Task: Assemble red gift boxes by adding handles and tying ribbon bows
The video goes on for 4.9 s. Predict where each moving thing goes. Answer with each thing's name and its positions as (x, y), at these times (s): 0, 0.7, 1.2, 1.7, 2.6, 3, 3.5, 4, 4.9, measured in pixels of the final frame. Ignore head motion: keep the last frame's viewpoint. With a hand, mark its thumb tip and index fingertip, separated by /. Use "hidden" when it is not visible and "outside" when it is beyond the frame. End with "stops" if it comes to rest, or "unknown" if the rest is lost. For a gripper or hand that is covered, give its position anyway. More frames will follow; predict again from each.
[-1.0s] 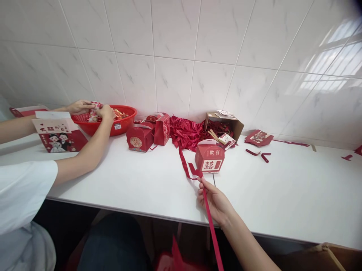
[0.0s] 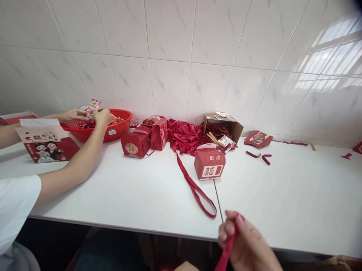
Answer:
red double-happiness gift box: (210, 163) (210, 163) (210, 163) (208, 165) (209, 155) (209, 151) (210, 151) (214, 154) (212, 152)
red satin ribbon: hidden (270, 174) (283, 158) (260, 160) (234, 153) (236, 149) (239, 151) (237, 151) (234, 150)
left hand: (186, 233)/(190, 218) (215, 236)/(217, 222) (195, 125)/(191, 119) (210, 154)/(202, 152) (213, 119)/(215, 120) (215, 119)/(218, 120) (216, 118)/(218, 120) (220, 120)/(223, 120) (216, 120)/(221, 118)

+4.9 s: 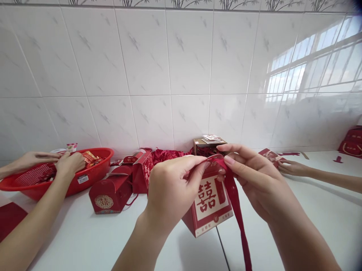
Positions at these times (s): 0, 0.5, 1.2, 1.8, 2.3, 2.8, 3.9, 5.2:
red double-happiness gift box: (209, 199) (207, 203) (201, 195) (195, 191) (200, 210) (195, 205) (210, 220) (211, 217)
red satin ribbon: (238, 211) (230, 210) (224, 206) (212, 209) hidden hidden (232, 215) (234, 221)
left hand: (205, 163)/(211, 161) (205, 165)/(210, 164) (201, 163)/(208, 161) (199, 169)/(200, 171) (206, 203)/(199, 204) (187, 188)/(184, 180) (199, 210)/(193, 196) (139, 139)/(130, 136)
right hand: (226, 157)/(219, 150) (216, 162)/(209, 150) (211, 157)/(211, 162) (238, 150)/(236, 154) unknown

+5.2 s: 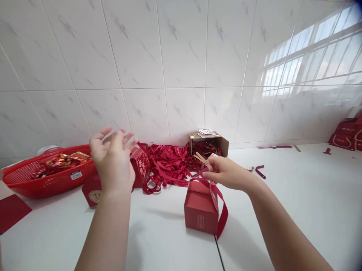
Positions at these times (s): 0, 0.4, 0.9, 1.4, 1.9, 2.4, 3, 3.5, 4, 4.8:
red double-happiness gift box: (202, 207) (202, 207) (199, 233) (194, 245) stops
red satin ribbon: (223, 211) (223, 210) (204, 215) (199, 223) (199, 224) (195, 220) (193, 212) (196, 214) (213, 213) (216, 210)
left hand: (127, 133)/(117, 130) (193, 178)/(185, 176) (193, 211)/(181, 215) (178, 228)/(161, 240) (180, 230)/(164, 244) (168, 220)/(163, 232) (161, 232)/(163, 218) (151, 221)/(149, 214) unknown
right hand: (204, 175)/(216, 172) (217, 183)/(227, 196) (208, 211)/(218, 219) (216, 216)/(237, 217) (215, 220)/(232, 222) (218, 219)/(224, 214) (224, 213)/(219, 223) (237, 201)/(234, 199) (239, 189)/(235, 183) (222, 155)/(215, 151)

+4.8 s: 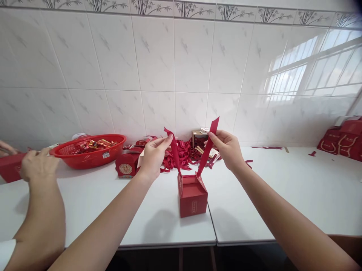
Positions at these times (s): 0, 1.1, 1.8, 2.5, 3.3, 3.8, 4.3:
red satin ribbon: (204, 160) (191, 136) (188, 151) (191, 183) (190, 182) (191, 184) (194, 184)
left hand: (175, 135)/(175, 139) (194, 133)/(187, 132) (185, 144)/(186, 141) (148, 191)/(155, 189) (184, 184)/(178, 183) (185, 186)/(175, 180) (185, 191)/(183, 197)
right hand: (208, 133)/(206, 134) (194, 137)/(192, 138) (199, 150)/(189, 152) (238, 180)/(240, 183) (194, 190)/(191, 178) (206, 182)/(211, 179) (206, 177)/(208, 186)

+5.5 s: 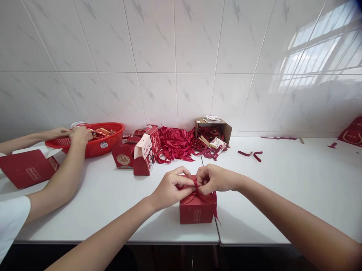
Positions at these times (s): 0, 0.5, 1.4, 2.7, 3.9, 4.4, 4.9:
red satin ribbon: (196, 184) (193, 184) (190, 187) (185, 190) (306, 147) stops
left hand: (193, 187)/(198, 191) (180, 182)/(182, 184) (175, 183)/(171, 187) (173, 184)/(169, 193) (160, 180)/(162, 175) (177, 166)/(177, 159) (178, 168)/(181, 168)
right hand: (203, 193)/(203, 192) (208, 188)/(209, 187) (210, 190)/(215, 192) (205, 185)/(210, 194) unknown

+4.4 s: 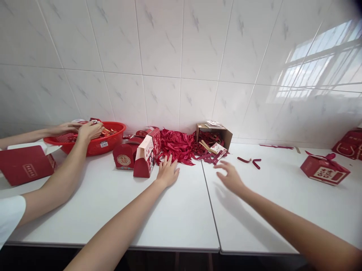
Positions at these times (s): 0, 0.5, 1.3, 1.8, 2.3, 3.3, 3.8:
red and gold handle strip: hidden hidden hidden (206, 131) (193, 125) (183, 133) (188, 131)
dark red handle strip with flower-shaped end: hidden hidden hidden hidden (185, 153) (169, 155) (169, 155)
red gift box with cartoon wedding couple: (144, 157) (144, 157) (144, 157) (144, 157) (144, 157) (144, 157) (154, 157)
left hand: (178, 169)/(178, 162) (179, 171)/(182, 171) (180, 168)/(181, 158) (182, 145)/(179, 134) unknown
right hand: (215, 167)/(215, 165) (184, 156)/(183, 153) (200, 141)/(202, 139) (205, 124)/(211, 122) (198, 125)/(193, 121) (188, 136)/(177, 128) (195, 128)/(195, 123)

